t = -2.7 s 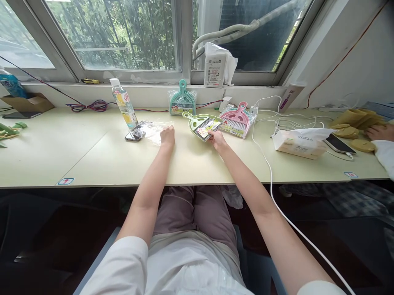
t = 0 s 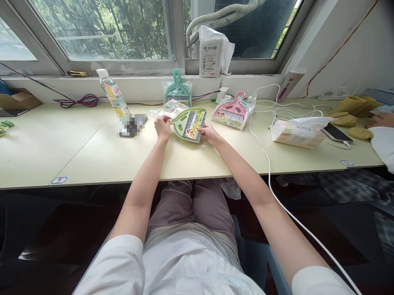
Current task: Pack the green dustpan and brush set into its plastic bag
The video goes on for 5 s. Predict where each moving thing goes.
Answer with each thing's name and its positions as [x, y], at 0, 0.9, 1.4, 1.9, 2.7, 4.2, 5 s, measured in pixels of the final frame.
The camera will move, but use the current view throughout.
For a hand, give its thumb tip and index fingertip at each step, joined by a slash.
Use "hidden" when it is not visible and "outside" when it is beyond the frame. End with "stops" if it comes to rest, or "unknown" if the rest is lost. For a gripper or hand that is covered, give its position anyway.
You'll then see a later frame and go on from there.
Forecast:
green dustpan and brush set: [190, 124] [193, 116] [192, 112] [194, 110] [196, 109] [202, 111] [199, 111]
clear plastic bag: [169, 111] [172, 96] [174, 91] [178, 93] [185, 96] [193, 99] [193, 102]
left hand: [169, 120]/[172, 119] [171, 118]/[175, 111] [175, 110]/[178, 107] unknown
right hand: [196, 129]/[196, 126] [197, 122]/[198, 120] [197, 121]/[198, 118] [198, 120]/[199, 117] [197, 119]/[199, 119] [208, 116]/[211, 113] [206, 115]/[209, 112]

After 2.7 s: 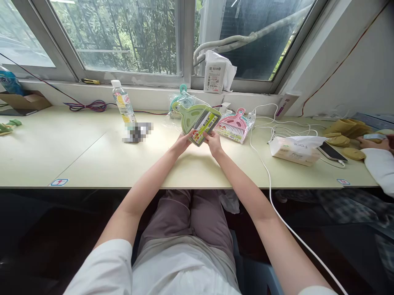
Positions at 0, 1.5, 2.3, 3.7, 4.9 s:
clear plastic bag: [192, 109] [199, 112] [199, 114] [205, 115] [200, 115]
left hand: [195, 129]/[197, 126] [200, 132]/[204, 130] [200, 137]/[203, 133] [202, 140]/[203, 135] [198, 138]/[199, 132]
right hand: [201, 130]/[203, 130] [211, 128]/[214, 126] [210, 127]/[212, 125] [219, 123]/[216, 127] [205, 132]/[209, 124]

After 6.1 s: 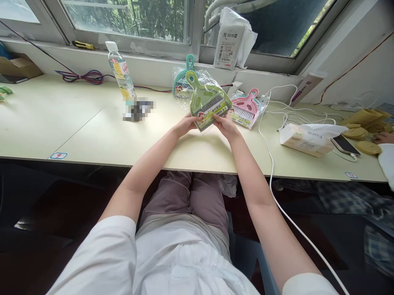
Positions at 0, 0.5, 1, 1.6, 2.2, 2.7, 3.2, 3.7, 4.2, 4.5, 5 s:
left hand: [203, 119]/[203, 113] [212, 124]/[218, 124] [207, 114]/[212, 112] [204, 116]/[209, 104] [207, 121]/[212, 117] [204, 121]/[207, 115] [203, 121]/[206, 116] [203, 121]/[206, 115] [203, 121]/[206, 115] [203, 121]/[206, 116] [205, 123]/[208, 119]

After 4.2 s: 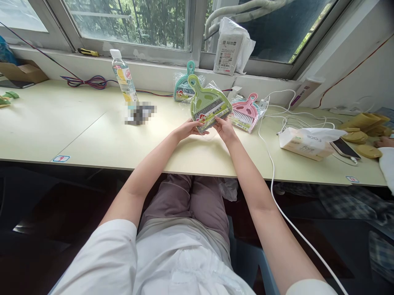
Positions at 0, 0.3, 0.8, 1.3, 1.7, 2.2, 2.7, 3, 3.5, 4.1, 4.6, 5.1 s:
green dustpan and brush set: [209, 106] [209, 105] [209, 105] [209, 104] [209, 105] [208, 105] [204, 105] [195, 108] [194, 110] [195, 117] [199, 112] [200, 113]
clear plastic bag: [209, 103] [209, 103] [210, 101] [210, 101] [209, 103] [209, 103] [205, 104] [195, 108] [194, 110] [195, 117] [199, 112] [200, 113]
left hand: [204, 125]/[207, 119] [204, 125]/[207, 119] [206, 127]/[209, 123] [206, 128]/[209, 125] [206, 126]/[209, 125] [205, 126]/[208, 123] [198, 122]/[203, 120] [187, 118]/[191, 114] [186, 116]/[190, 114] [186, 116]/[190, 115] [189, 120]/[194, 115] [191, 122]/[198, 119]
right hand: [213, 113]/[216, 111] [212, 114]/[216, 112] [212, 115]/[217, 107] [213, 116]/[217, 108] [213, 115]/[216, 107] [213, 114]/[215, 108] [211, 115]/[210, 115] [216, 120]/[214, 109] [209, 119]/[207, 113] [207, 119]/[207, 120] [214, 115]/[211, 116] [216, 115]/[214, 119]

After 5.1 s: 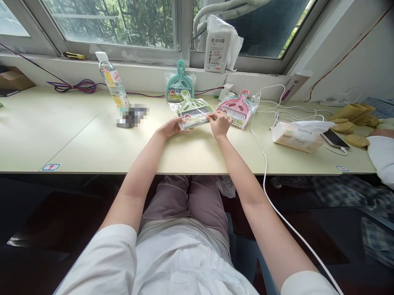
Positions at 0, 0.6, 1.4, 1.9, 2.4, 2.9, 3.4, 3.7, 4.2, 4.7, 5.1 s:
green dustpan and brush set: [193, 112] [194, 112] [201, 103] [196, 104] [198, 106] [198, 107] [197, 108] [195, 108] [195, 110] [219, 106] [230, 108]
clear plastic bag: [193, 112] [194, 112] [201, 103] [196, 104] [198, 106] [198, 107] [197, 108] [195, 108] [195, 110] [219, 106] [230, 108]
left hand: [184, 122]/[191, 119] [185, 124]/[192, 122] [189, 112]/[190, 113] [187, 110]/[184, 115] [189, 112]/[186, 115] [190, 118]/[186, 114] [186, 112]/[185, 114] [182, 110]/[182, 114] [178, 109]/[182, 116] [176, 108]/[176, 110] [179, 108]/[188, 120]
right hand: [208, 114]/[207, 117] [208, 117]/[209, 118] [213, 113]/[213, 110] [208, 113]/[209, 112] [202, 116]/[211, 109] [205, 118]/[210, 111] [207, 117]/[209, 111] [205, 118]/[208, 110] [205, 119]/[208, 114] [229, 118]/[233, 112] [241, 122]/[244, 118]

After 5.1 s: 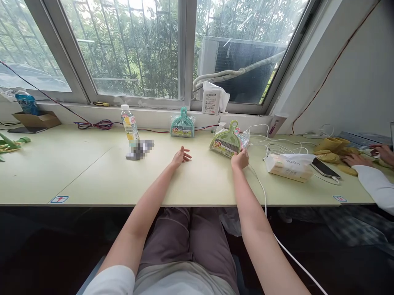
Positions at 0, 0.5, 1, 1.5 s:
left hand: [183, 143]/[190, 152] [187, 146]/[192, 155] [190, 147]/[193, 156] [191, 149]/[194, 156]
right hand: [237, 153]/[240, 150] [240, 152]/[242, 145] [217, 153]/[215, 154] [226, 152]/[220, 150]

